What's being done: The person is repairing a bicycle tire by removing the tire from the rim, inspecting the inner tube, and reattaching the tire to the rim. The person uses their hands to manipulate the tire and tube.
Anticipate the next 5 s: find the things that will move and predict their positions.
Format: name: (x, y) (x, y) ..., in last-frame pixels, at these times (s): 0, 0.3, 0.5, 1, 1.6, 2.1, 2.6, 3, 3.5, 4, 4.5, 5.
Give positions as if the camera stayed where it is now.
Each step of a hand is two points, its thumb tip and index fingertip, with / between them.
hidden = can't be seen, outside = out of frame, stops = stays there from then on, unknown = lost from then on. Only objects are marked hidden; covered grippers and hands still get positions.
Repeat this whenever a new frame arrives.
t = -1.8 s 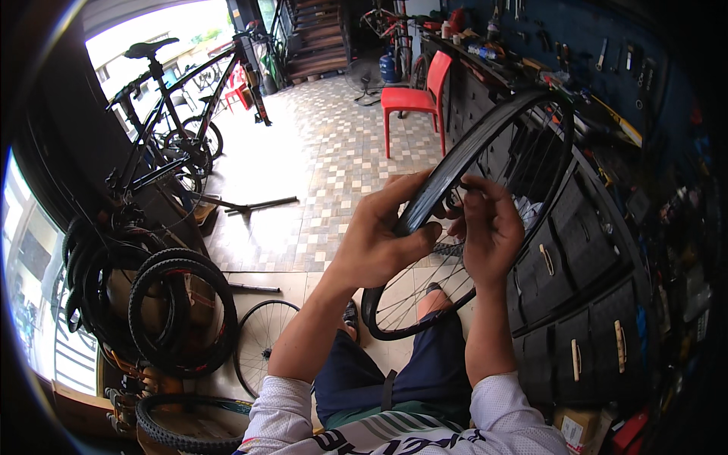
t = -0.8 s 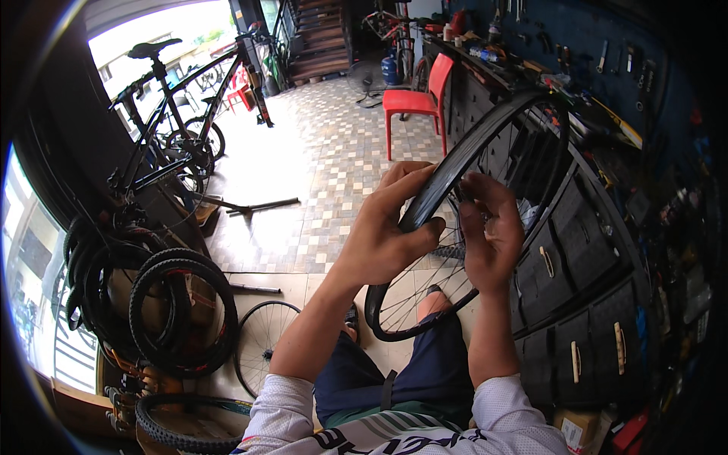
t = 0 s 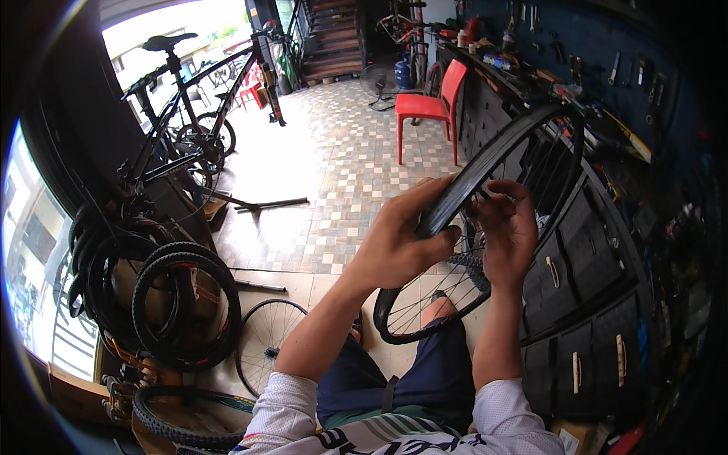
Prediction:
small metal spoke wrench: (479, 197) (477, 197) (482, 197) (482, 198) (487, 197) (483, 197) (485, 200) (484, 205) (488, 207) stops
left hand: (449, 237)/(457, 182) (449, 238)/(455, 183) (452, 239)/(460, 182) (451, 237)/(461, 180) (456, 240)/(466, 184) (455, 237)/(462, 183) (457, 240)/(467, 183) stops
right hand: (477, 206)/(486, 187) (463, 210)/(484, 187) (490, 199)/(489, 179) (491, 201)/(493, 180) (495, 198)/(493, 178) (487, 205)/(493, 178) (497, 198)/(490, 187) (486, 214)/(495, 193) (478, 218)/(495, 197) (487, 217)/(499, 198) (472, 214)/(499, 194) (477, 218)/(499, 194)

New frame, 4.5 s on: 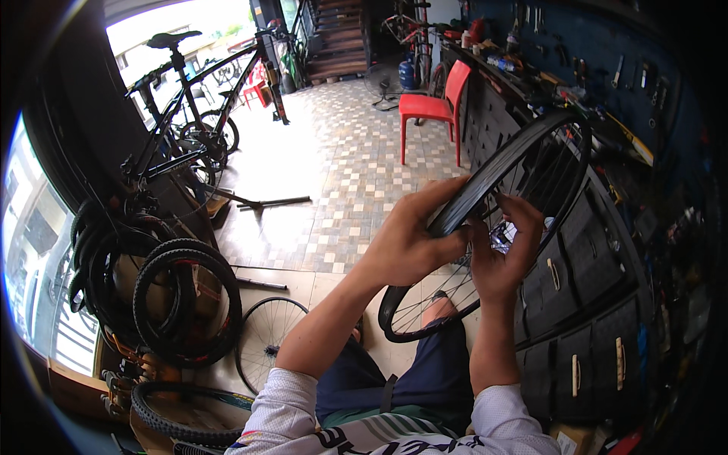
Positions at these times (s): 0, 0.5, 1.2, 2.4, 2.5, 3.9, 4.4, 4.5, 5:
right hand: (474, 215)/(501, 195) (479, 218)/(501, 194) (478, 219)/(507, 189) (480, 217)/(494, 192) (490, 212)/(495, 188) (485, 214)/(502, 195) (483, 218)/(505, 190) (478, 218)/(498, 197) (492, 204)/(489, 207)

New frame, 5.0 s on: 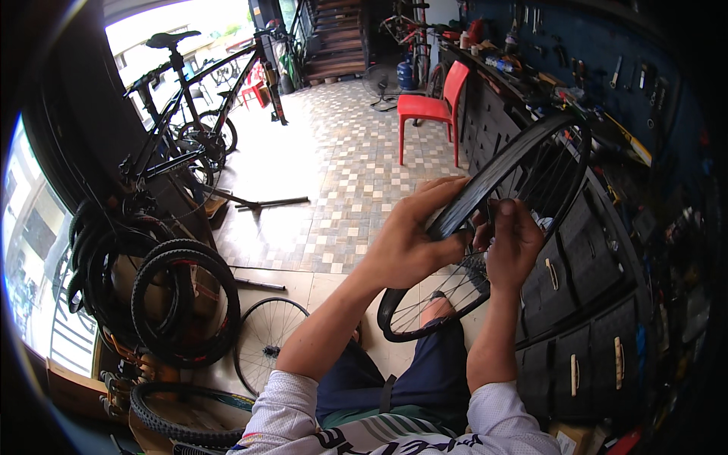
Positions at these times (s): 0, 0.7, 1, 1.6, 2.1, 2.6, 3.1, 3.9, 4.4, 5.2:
right hand: (491, 204)/(488, 207) (493, 213)/(498, 204) (494, 210)/(495, 203) (488, 219)/(497, 195) (498, 208)/(483, 216) (488, 224)/(490, 212) (490, 228)/(488, 202) (488, 214)/(493, 194) (485, 219)/(491, 207) (483, 231)/(507, 196)

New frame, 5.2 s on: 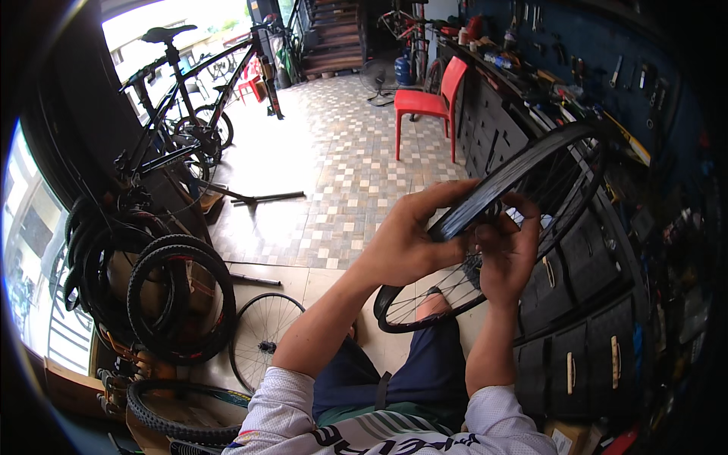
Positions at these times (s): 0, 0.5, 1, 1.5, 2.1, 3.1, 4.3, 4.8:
black spoked bicycle wheel without tire: (490, 227) (492, 227) (490, 219) (451, 206) (461, 204) (461, 211) (469, 215) (467, 215)
small metal spoke wrench: (495, 216) (505, 196) (500, 163) (440, 166) (423, 173) (433, 183) (462, 188) (459, 188)
left hand: (460, 242)/(471, 181) (447, 258)/(458, 200) (407, 275)/(429, 223) (378, 239)/(396, 180) (393, 233)/(405, 176) (408, 242)/(418, 176) (423, 254)/(429, 179) (424, 250)/(434, 179)
right hand: (480, 227)/(505, 192) (511, 198)/(509, 194) (500, 170)/(487, 165) (449, 181)/(453, 161) (433, 183)/(426, 167) (434, 189)/(438, 181) (467, 181)/(470, 180) (445, 206)/(471, 179)

